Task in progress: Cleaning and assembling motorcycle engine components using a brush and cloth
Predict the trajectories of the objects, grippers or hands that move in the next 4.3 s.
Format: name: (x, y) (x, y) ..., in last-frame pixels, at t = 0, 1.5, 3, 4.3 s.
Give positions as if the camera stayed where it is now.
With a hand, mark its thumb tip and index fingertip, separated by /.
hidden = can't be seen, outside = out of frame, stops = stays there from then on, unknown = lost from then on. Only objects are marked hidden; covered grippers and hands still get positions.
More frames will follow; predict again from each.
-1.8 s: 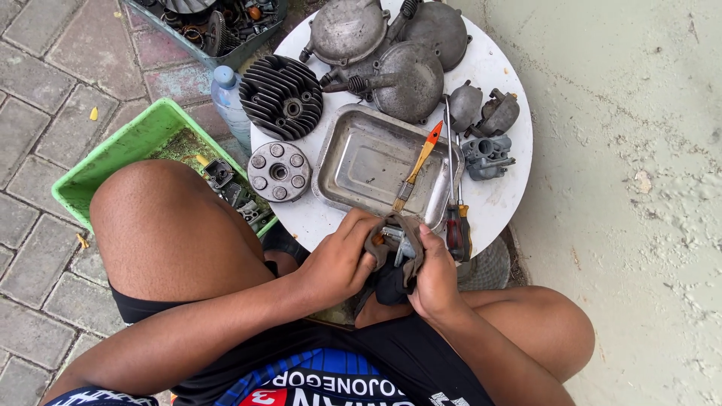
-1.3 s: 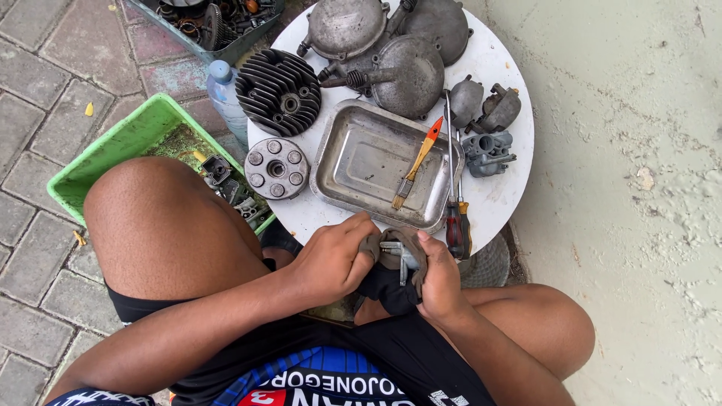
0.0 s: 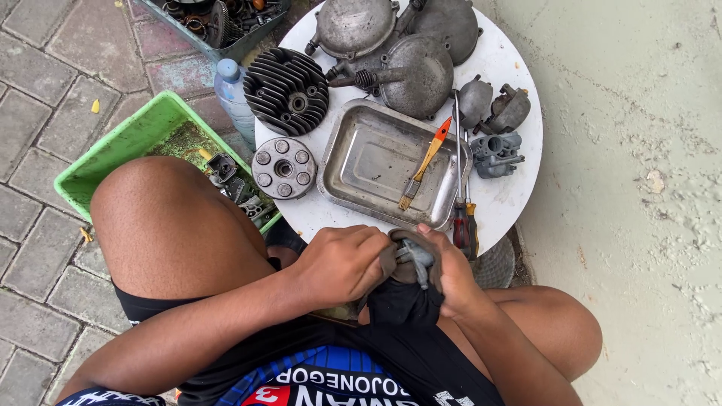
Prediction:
grey carburetor part with orange float: (413, 258) (429, 255) (383, 283) (401, 264)
brown and black cloth: (403, 289) (413, 268) (398, 287) (441, 276)
left hand: (386, 254)/(388, 252) (368, 234)/(362, 211) (381, 269)/(384, 265) (381, 289)/(390, 232)
right hand: (414, 225)/(395, 234) (453, 224)/(443, 222) (397, 281)/(384, 260) (443, 304)/(467, 250)

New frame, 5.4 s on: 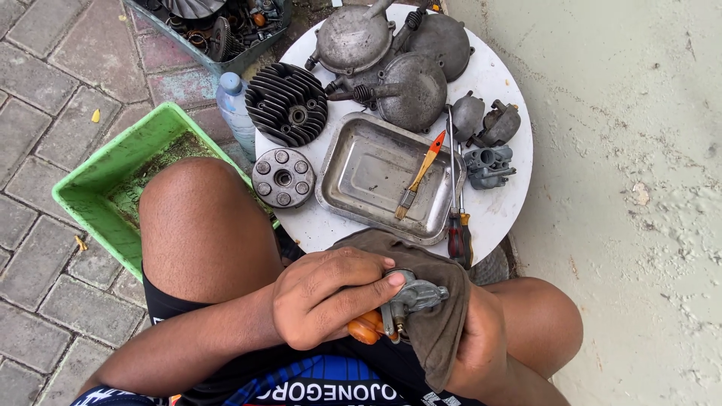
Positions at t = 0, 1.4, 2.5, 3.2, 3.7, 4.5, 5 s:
grey carburetor part with orange float: (398, 303) (373, 254) (375, 260) (383, 245) (386, 248) (389, 247) (377, 264)
brown and black cloth: (432, 304) (403, 304) (422, 286) (398, 256) (403, 279) (409, 280) (415, 283)
left hand: (372, 330)/(396, 280) (368, 275)/(366, 232) (363, 284)/(371, 237) (386, 262)/(385, 233) (383, 260)/(388, 224) (384, 266)/(379, 220) (363, 288)/(372, 239)
right hand: (420, 312)/(410, 277) (406, 312)/(385, 288) (419, 283)/(427, 272) (405, 269)/(395, 257) (415, 263)/(406, 256) (401, 261)/(407, 258) (443, 284)/(447, 274)

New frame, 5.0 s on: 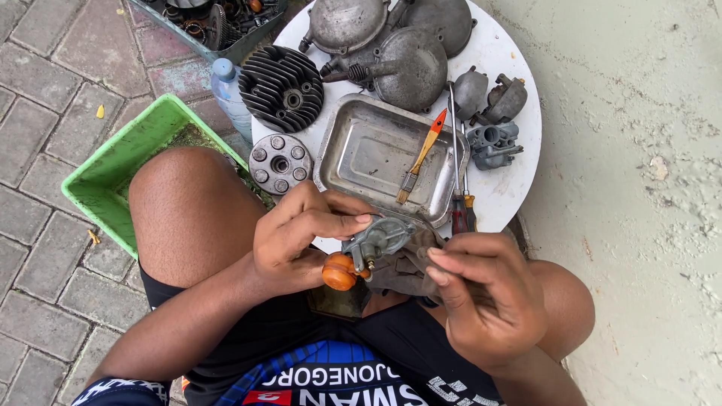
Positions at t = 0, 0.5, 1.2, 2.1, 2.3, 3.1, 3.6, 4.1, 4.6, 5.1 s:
grey carburetor part with orange float: (365, 247) (369, 255) (373, 245) (371, 205) (376, 194) (380, 207) (386, 217) (426, 205) (428, 204) (392, 211)
brown and black cloth: (406, 266) (406, 271) (395, 268) (373, 251) (363, 251) (374, 258) (370, 259) (369, 232) (360, 230) (372, 258)
left hand: (350, 272)/(360, 222) (369, 263)/(362, 233) (362, 267)/(369, 220) (384, 221)/(384, 194) (378, 204)/(375, 214) (390, 213)/(391, 215) (385, 233)/(383, 212) (356, 257)/(362, 215) (348, 232)/(343, 230) (379, 228)/(382, 204)
right hand: (436, 266)/(440, 256) (387, 271)/(388, 265) (407, 238)/(411, 232) (396, 223)/(395, 206) (379, 227)/(378, 205) (387, 232)/(415, 187) (390, 240)/(395, 190) (443, 205)/(445, 199) (434, 222)/(424, 197) (400, 222)/(395, 201)

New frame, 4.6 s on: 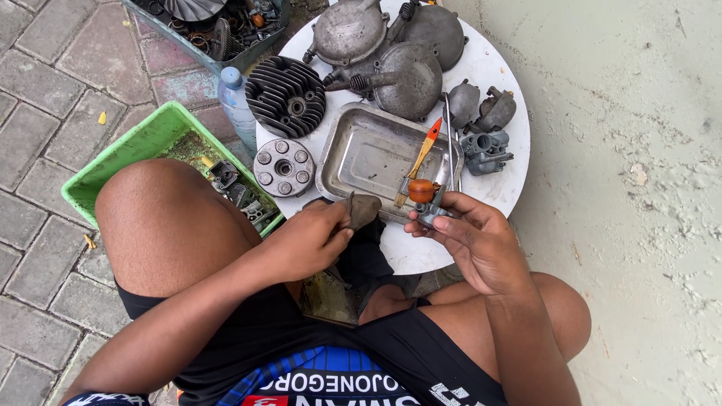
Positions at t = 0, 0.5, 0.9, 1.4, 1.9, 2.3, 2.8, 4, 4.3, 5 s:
grey carburetor part with orange float: (428, 204) (394, 211) (372, 205) (371, 209) (365, 196) (380, 209) (381, 225) (361, 212) (367, 212) (378, 208)
brown and black cloth: (361, 231) (374, 256) (366, 234) (367, 248) (384, 240) (391, 245) (388, 251) (387, 242) (377, 244) (375, 239)
left hand: (350, 233)/(344, 232) (381, 228)/(383, 205) (368, 218)/(374, 192) (347, 197)/(374, 200) (359, 213)/(369, 183) (368, 220)/(378, 195) (376, 237)/(385, 210) (351, 196)/(350, 194) (356, 195)/(359, 199) (378, 211)/(378, 203)
right hand: (434, 221)/(423, 198) (401, 221)/(396, 202) (390, 229)/(373, 204) (394, 237)/(373, 225) (423, 230)/(413, 237) (394, 244)/(387, 248) (412, 226)/(409, 253) (397, 210)/(396, 228) (391, 214)/(378, 210) (396, 223)/(390, 253)

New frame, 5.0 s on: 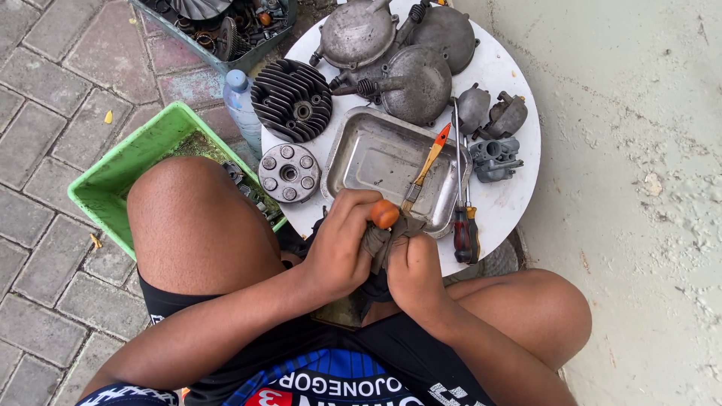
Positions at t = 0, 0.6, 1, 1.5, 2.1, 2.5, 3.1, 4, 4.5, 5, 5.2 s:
grey carburetor part with orange float: (385, 217) (383, 211) (381, 208) (393, 193) (384, 189) (376, 187) (380, 202) (430, 201) (389, 239) (390, 232) (377, 210)
brown and black cloth: (381, 248) (381, 248) (375, 251) (377, 232) (374, 220) (374, 219) (387, 234) (388, 232) (410, 267) (406, 258) (408, 242)
left hand: (385, 223)/(385, 214) (374, 223)/(371, 220) (372, 220)/(383, 207) (360, 180)/(374, 188) (374, 194)/(382, 194) (376, 198)/(378, 195) (381, 212)/(367, 220) (351, 192)/(370, 178) (379, 240)/(390, 215) (367, 240)/(380, 214) (354, 204)/(370, 209)
right hand: (402, 231)/(396, 261) (397, 225)/(396, 255) (395, 220)/(383, 240) (422, 217)/(405, 221) (412, 204)/(403, 192) (392, 212)/(400, 196) (413, 203)/(389, 209) (441, 195)/(423, 192) (412, 219)/(411, 234) (425, 211)/(398, 206) (439, 198)/(406, 197)

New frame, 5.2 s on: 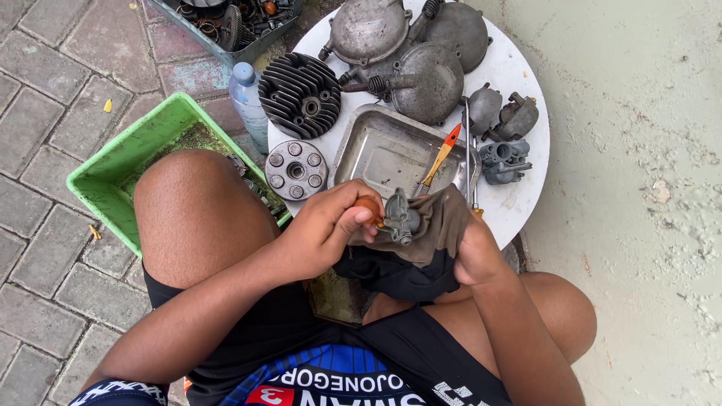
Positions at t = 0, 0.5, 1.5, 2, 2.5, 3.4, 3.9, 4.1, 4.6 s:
grey carburetor part with orange float: (390, 215) (386, 204) (417, 317) (409, 315) (395, 271) (393, 260) (388, 266) (390, 272) (394, 260)
brown and black cloth: (415, 245) (419, 234) (474, 323) (461, 315) (432, 274) (444, 255) (413, 277) (407, 269) (472, 246)
left hand: (368, 209)/(382, 214) (370, 197)/(383, 206) (407, 313)/(431, 304) (393, 311)/(418, 283) (395, 276)/(400, 233) (388, 262)/(404, 225) (394, 257)/(403, 237) (398, 262)/(408, 238) (399, 272)/(401, 234)
right hand: (448, 201)/(415, 199) (449, 222)/(425, 198) (439, 308)/(445, 307) (447, 342)/(426, 279) (426, 266)/(413, 248) (440, 248)/(429, 244) (413, 263)/(391, 220) (429, 257)/(405, 243) (501, 247)/(447, 243)

